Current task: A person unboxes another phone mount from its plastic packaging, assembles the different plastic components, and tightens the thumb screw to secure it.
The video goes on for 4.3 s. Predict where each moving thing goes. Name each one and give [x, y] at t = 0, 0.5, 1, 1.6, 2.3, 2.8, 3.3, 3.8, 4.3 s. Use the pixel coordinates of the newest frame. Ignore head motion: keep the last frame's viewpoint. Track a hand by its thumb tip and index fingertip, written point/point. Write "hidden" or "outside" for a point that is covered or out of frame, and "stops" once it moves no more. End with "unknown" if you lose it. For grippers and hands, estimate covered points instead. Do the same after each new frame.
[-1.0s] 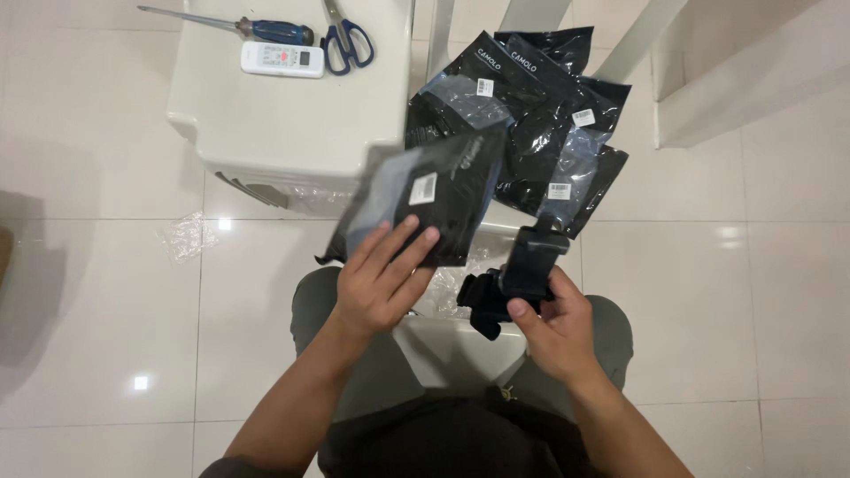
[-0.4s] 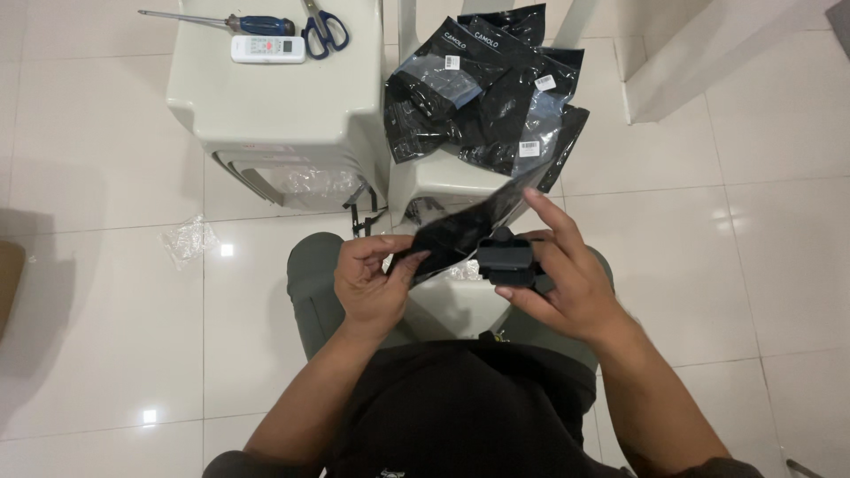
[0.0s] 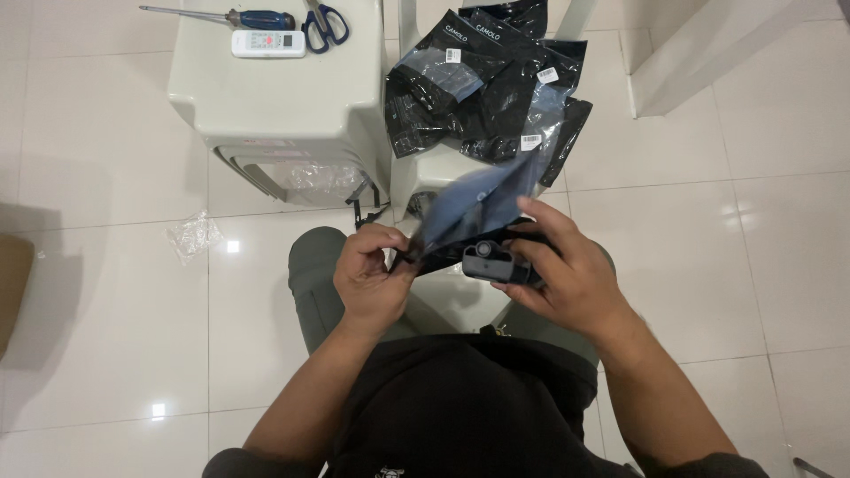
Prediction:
black and blue CAMOLO plastic pouch: [475, 212] [487, 218] [472, 218] [471, 213] [458, 222] [475, 255] [484, 264] [476, 240] [471, 253]
black plastic phone mount: [499, 262] [480, 277] [471, 286] [505, 259] [531, 215] [487, 244] hidden hidden hidden
left hand: [420, 247]/[396, 243] [450, 243]/[456, 242] [442, 227]/[458, 192] [428, 232]/[452, 202] [449, 253]/[457, 215] [450, 270]/[471, 222] [461, 277]/[489, 227] [462, 291]/[465, 222] [425, 234]/[424, 222]
right hand: [495, 278]/[511, 245] [491, 282]/[501, 255] [469, 304]/[478, 276] [497, 288]/[504, 246] [539, 250]/[527, 206] [498, 266]/[491, 224] [511, 266]/[500, 250] [521, 252]/[521, 248] [529, 239]/[527, 236]

